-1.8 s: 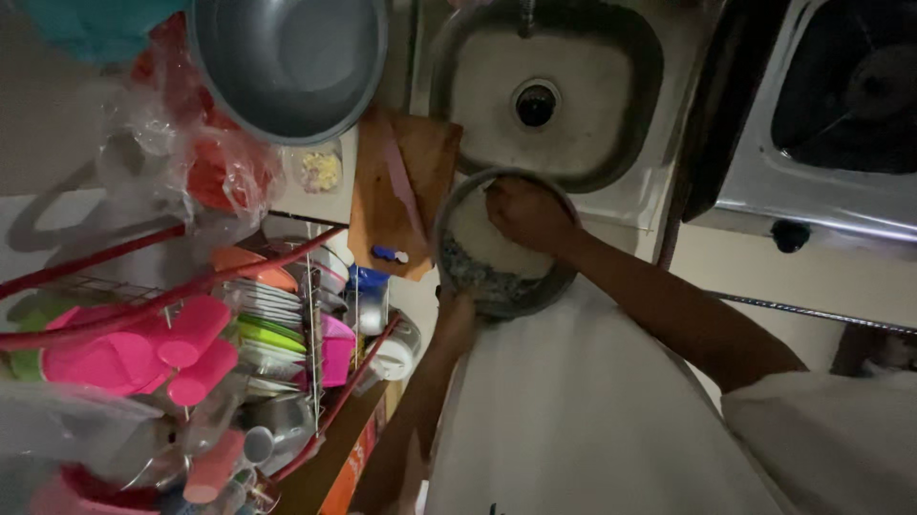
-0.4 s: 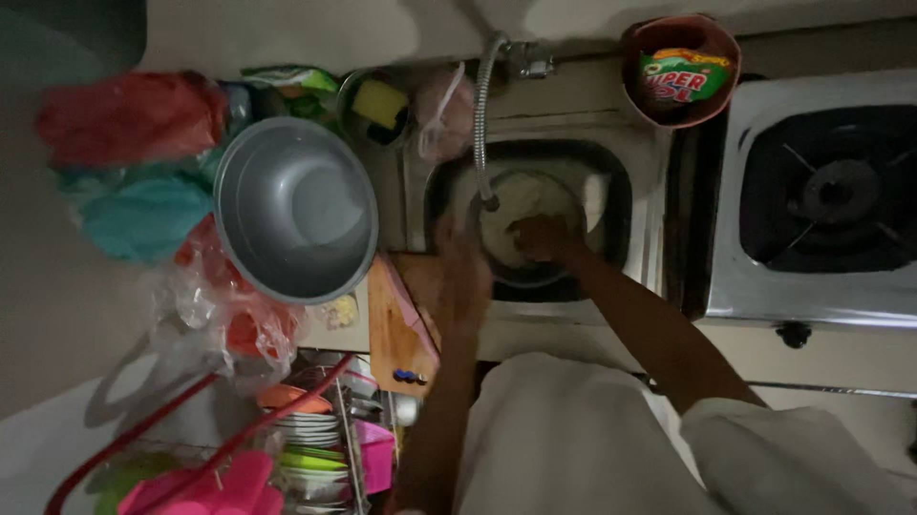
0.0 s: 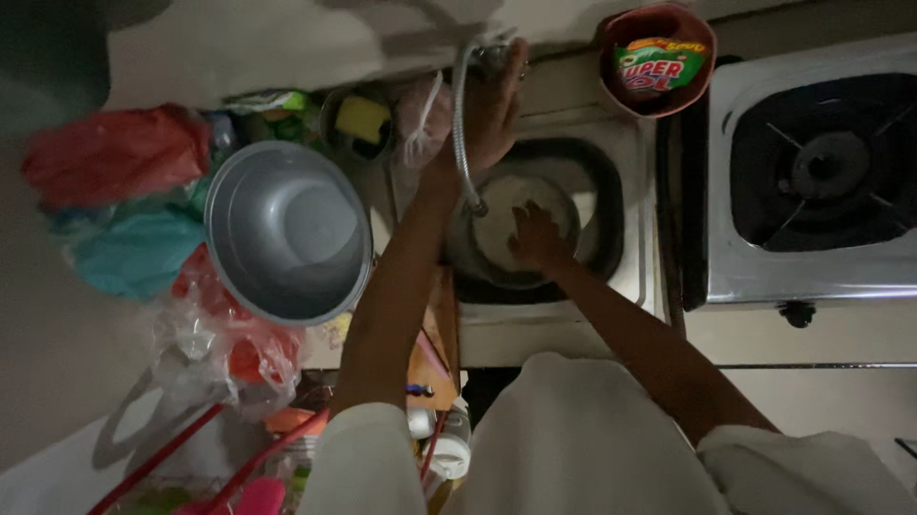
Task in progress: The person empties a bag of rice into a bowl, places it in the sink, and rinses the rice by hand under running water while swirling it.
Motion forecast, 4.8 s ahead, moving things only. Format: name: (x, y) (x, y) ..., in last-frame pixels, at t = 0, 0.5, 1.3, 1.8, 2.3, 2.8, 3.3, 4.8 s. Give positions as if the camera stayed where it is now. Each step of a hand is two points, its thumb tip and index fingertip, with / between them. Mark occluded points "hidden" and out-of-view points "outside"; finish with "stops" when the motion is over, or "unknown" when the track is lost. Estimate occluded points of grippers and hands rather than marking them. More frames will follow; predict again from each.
grey bowl of rice: (521, 226) (521, 226) (521, 226) (526, 247) (521, 253) (521, 246) (528, 243) (526, 240)
left hand: (512, 88)/(516, 44) (522, 95)/(540, 41) (452, 178)/(455, 157) (516, 295)/(525, 303) (513, 304)/(518, 302) (509, 295)/(508, 290) (516, 313)/(515, 318) (488, 262)/(456, 224)
right hand: (509, 239)/(516, 208) (508, 238)/(523, 218) (513, 210)/(510, 218) (505, 237)/(509, 243) (511, 251)/(515, 254) (508, 253)/(512, 253) (512, 253)/(515, 250) (525, 239)/(528, 228)

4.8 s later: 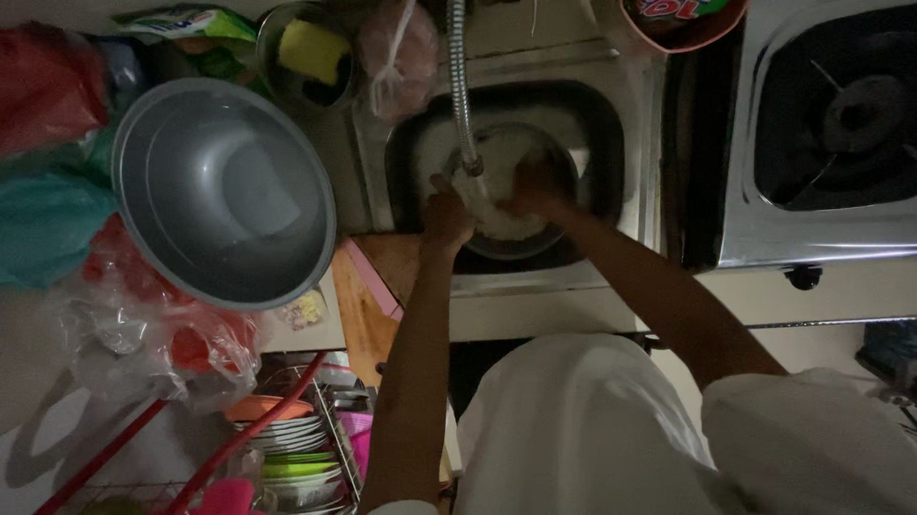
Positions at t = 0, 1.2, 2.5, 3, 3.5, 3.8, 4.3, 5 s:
left hand: (471, 218)/(432, 176) (467, 222)/(430, 181) (454, 213)/(432, 188) (449, 211)/(417, 172) (454, 213)/(419, 176) (454, 218)/(419, 176) (458, 207)/(431, 173) (452, 224)/(419, 180)
right hand: (509, 191)/(511, 178) (494, 207)/(494, 189) (491, 204)/(488, 178) (473, 203)/(464, 175) (481, 206)/(491, 160) (489, 239)/(509, 169) (464, 218)/(472, 179) (483, 220)/(497, 173)

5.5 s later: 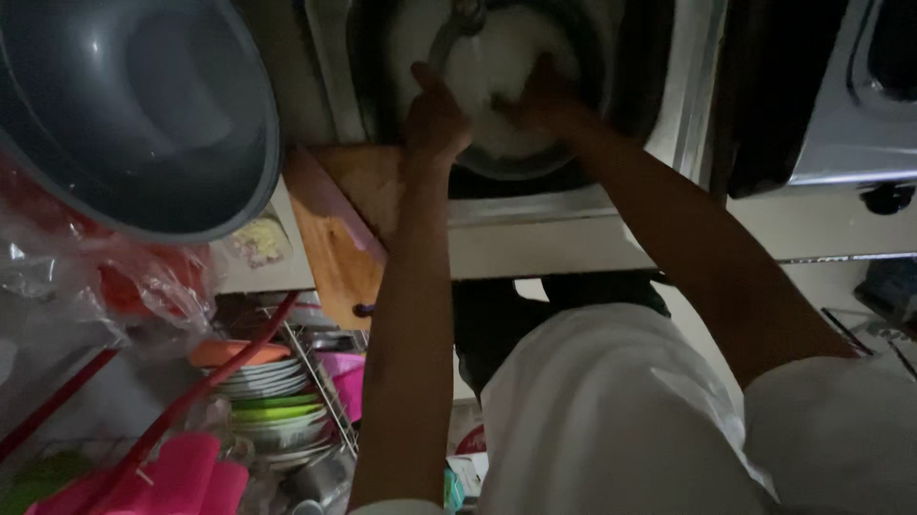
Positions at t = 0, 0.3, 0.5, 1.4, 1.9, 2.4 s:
right hand: (501, 119)/(516, 75) (478, 121)/(496, 87) (483, 106)/(501, 69) unknown

